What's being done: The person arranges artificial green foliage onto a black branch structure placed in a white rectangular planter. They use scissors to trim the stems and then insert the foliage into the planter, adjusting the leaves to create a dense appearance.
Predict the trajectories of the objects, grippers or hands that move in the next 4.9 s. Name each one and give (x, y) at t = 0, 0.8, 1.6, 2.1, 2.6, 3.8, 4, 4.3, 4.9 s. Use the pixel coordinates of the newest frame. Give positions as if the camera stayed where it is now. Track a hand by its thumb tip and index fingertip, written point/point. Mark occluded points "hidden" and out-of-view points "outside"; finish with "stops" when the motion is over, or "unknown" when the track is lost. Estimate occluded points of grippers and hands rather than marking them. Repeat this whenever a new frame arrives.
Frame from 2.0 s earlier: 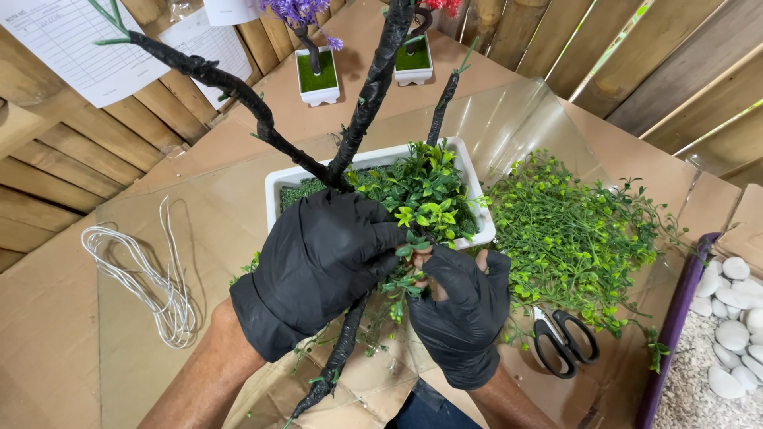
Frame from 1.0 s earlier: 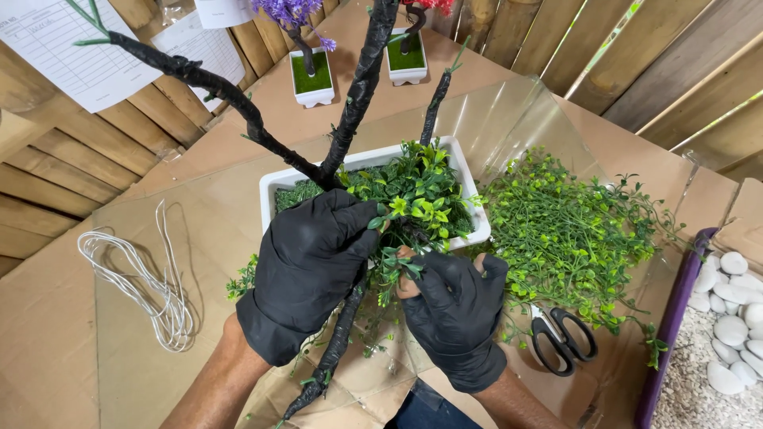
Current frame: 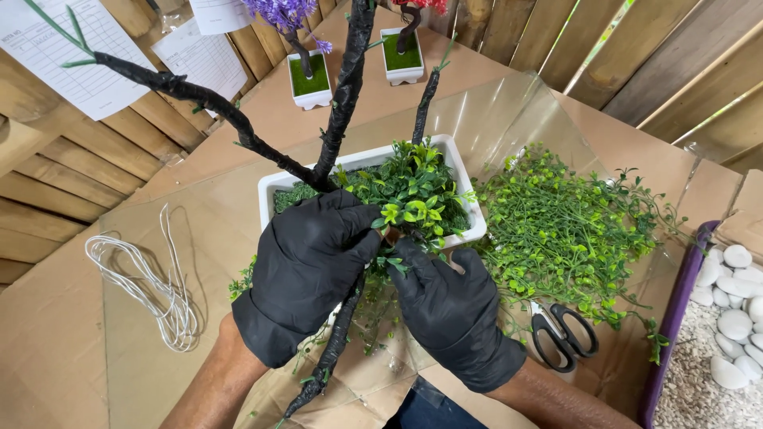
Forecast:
left hand: (373, 225)/(364, 250) (390, 275)/(408, 215) (379, 252)/(386, 232) (377, 248)/(383, 221) (380, 247)/(383, 224) stops
right hand: (398, 277)/(391, 262) (396, 270)/(398, 258) (406, 282)/(401, 267) (405, 285)/(402, 263) (403, 278)/(403, 261) (408, 272)/(402, 259) (409, 276)/(404, 260) stops

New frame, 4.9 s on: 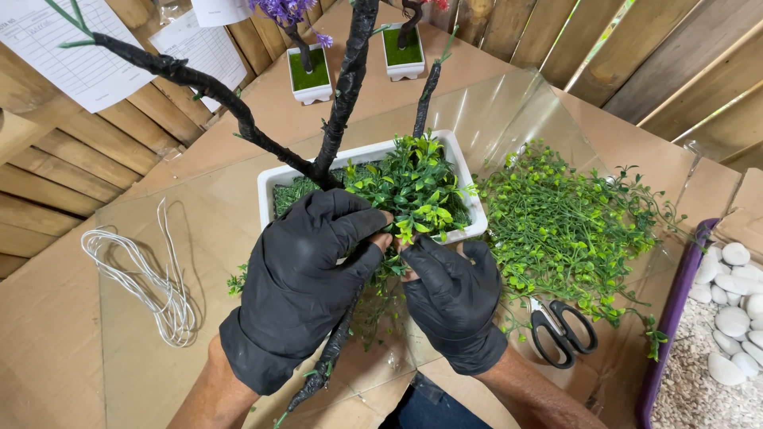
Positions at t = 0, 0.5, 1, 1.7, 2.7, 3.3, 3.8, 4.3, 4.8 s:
right hand: (409, 275)/(409, 253) (415, 270)/(405, 251) (413, 267)/(408, 249) (413, 265)/(408, 249) (420, 257)/(419, 246) stops

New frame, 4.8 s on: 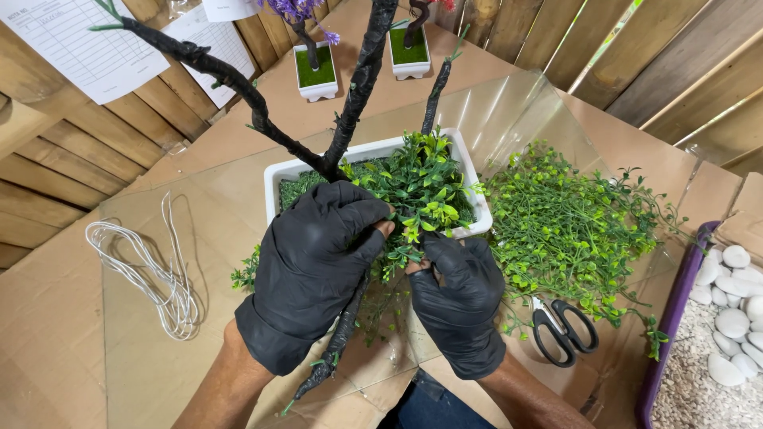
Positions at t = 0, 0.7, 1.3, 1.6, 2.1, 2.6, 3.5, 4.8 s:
left hand: (386, 224)/(387, 210) (374, 223)/(371, 219) (391, 216)/(389, 211) (395, 214)/(391, 212) (399, 213)/(394, 213) (404, 208)/(398, 212) (378, 239)/(375, 221) (310, 367)/(294, 348)
right hand: (421, 252)/(423, 240) (422, 255)/(421, 240) (430, 250)/(425, 239) (428, 249)/(423, 241) (422, 257)/(409, 231) (416, 262)/(410, 229) (397, 291)/(400, 261) (468, 352)/(467, 340)

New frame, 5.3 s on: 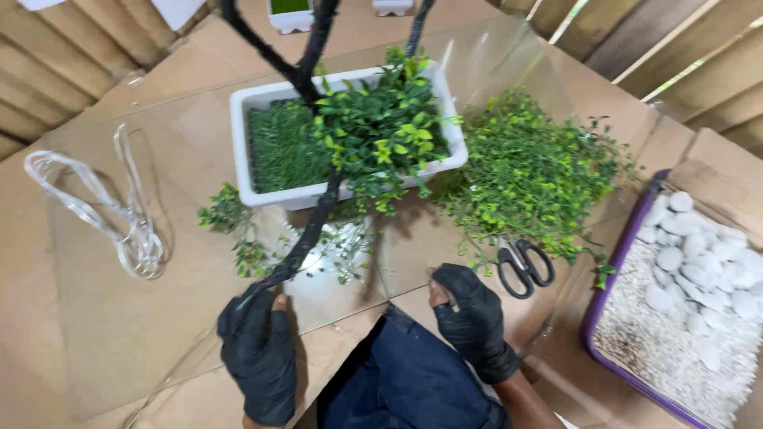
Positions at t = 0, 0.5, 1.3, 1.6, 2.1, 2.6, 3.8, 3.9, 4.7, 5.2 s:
small-leaved artificial green sprig: hidden hidden hidden hidden hidden (609, 168) (488, 241) (485, 240) (480, 241) (486, 244)
left hand: (280, 298)/(272, 286) (284, 291)/(272, 281) (279, 307)/(274, 292) (282, 306)/(273, 292) (287, 308)/(278, 290) (288, 311)/(274, 289) (468, 234)/(466, 218) (467, 232)/(465, 218) (465, 231)/(457, 216) (470, 240)/(467, 231)
right hand: (437, 283)/(432, 272) (440, 281)/(437, 267) (511, 289)/(516, 278) (631, 256)/(631, 244) (577, 172)/(585, 166) (622, 158)/(620, 162) (504, 222)/(502, 233) (501, 222)/(497, 233) (492, 228)/(489, 218) (499, 222)/(493, 219)

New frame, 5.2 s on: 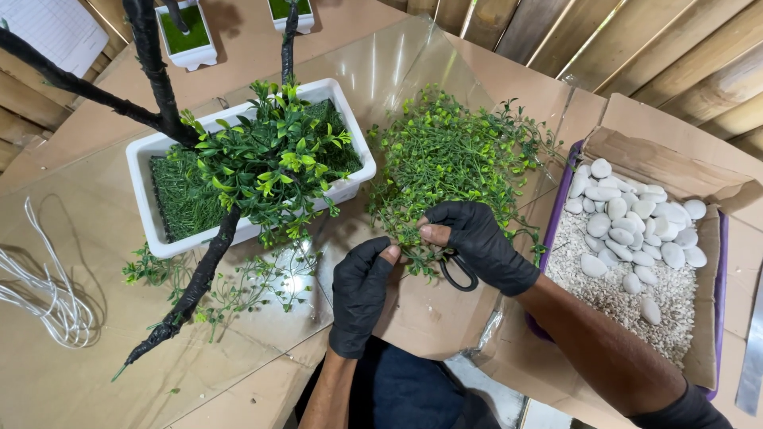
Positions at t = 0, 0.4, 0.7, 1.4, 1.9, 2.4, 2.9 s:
small-leaved artificial green sprig: (415, 248) (415, 249) (412, 246) (424, 253) (405, 236) stops
right hand: (423, 225)/(419, 222) (434, 217)/(422, 224) (432, 224)/(419, 221) (411, 242)/(409, 229) (409, 235)/(419, 244) (411, 239)/(418, 250) (407, 237)/(414, 256)

